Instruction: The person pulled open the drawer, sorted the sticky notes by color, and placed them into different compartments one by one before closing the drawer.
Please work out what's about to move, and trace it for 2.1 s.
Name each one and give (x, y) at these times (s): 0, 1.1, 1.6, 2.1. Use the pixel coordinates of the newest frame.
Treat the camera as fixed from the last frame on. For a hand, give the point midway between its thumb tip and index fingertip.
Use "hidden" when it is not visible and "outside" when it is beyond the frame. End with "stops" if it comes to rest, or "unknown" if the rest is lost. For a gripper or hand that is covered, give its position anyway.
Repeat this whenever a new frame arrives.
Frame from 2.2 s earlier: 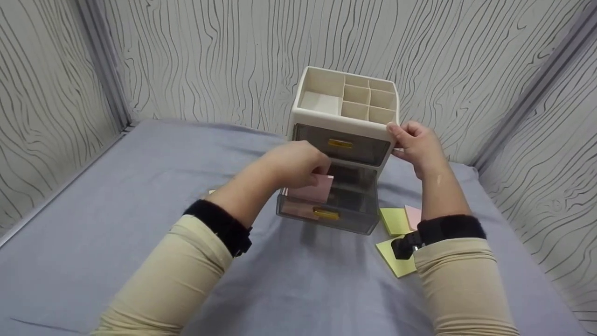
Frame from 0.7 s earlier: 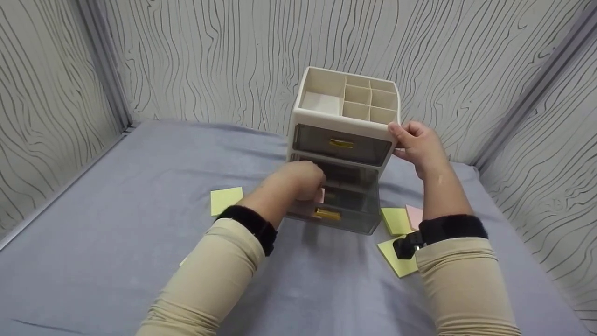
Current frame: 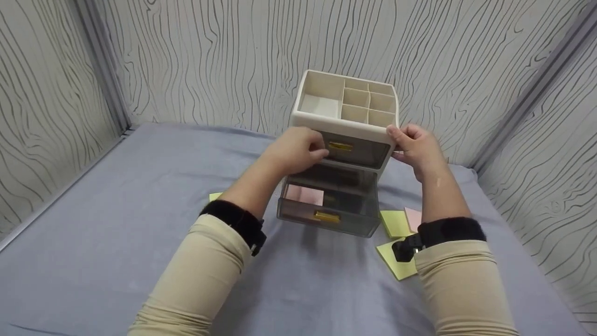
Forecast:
left hand: (330, 162) (306, 119) (306, 120) unknown

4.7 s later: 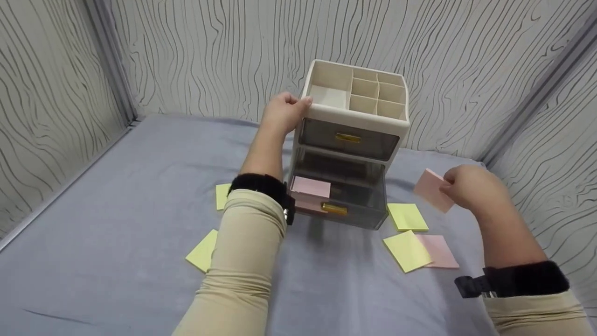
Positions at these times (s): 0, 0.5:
pink sticky note pad: (434, 190) (418, 168)
right hand: (450, 199) (436, 175)

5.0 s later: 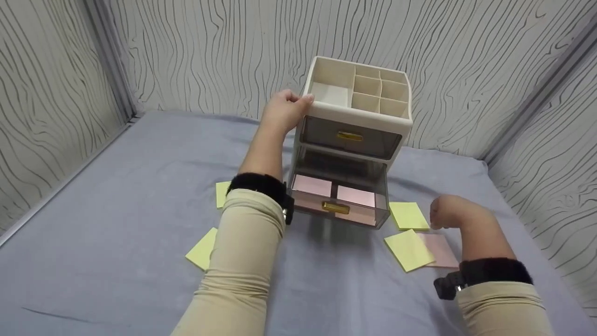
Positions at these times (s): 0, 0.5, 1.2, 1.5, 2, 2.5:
pink sticky note pad: (437, 250) (437, 250) (441, 252) (441, 252) (444, 251) (449, 237)
right hand: (440, 235) (444, 247) (440, 251) (443, 251) (458, 247) (464, 233)

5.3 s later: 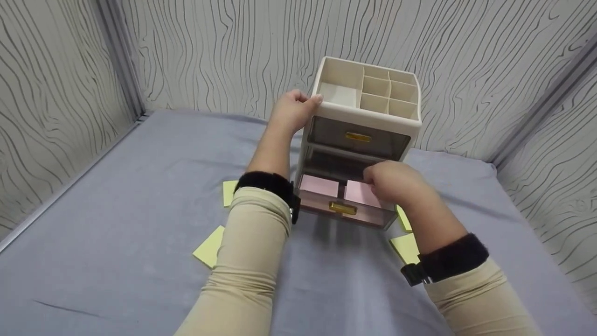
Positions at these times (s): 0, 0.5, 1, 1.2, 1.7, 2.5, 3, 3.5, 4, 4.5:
translucent gray drawer with gold handle: (343, 207) (343, 207) (343, 207) (343, 207) (339, 207) (336, 202) (337, 187) (337, 172) (338, 164) (339, 163)
right hand: (382, 196) (381, 203) (380, 201) (379, 197) (358, 215) (353, 213) (355, 197) (358, 185) (359, 177) (360, 176)

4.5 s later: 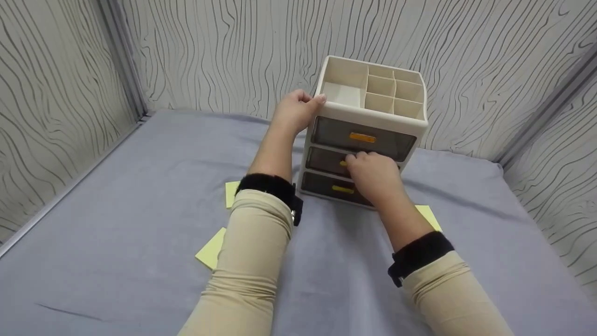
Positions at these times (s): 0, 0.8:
right hand: (364, 177) (356, 195)

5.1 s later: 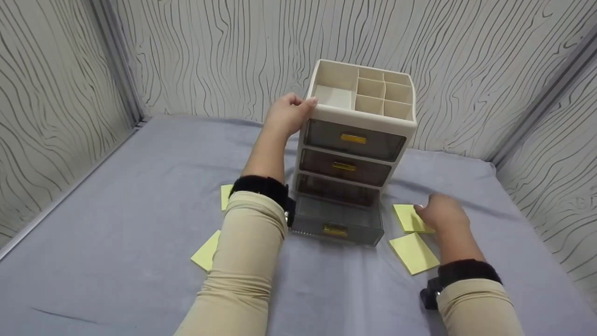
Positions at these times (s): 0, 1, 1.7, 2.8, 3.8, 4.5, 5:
yellow sticky note pad: (409, 218) (405, 216) (408, 215) (409, 207) (374, 190) (357, 211) (358, 216)
right hand: (429, 213) (415, 217) (421, 213) (421, 205) (387, 190) (365, 211) (365, 218)

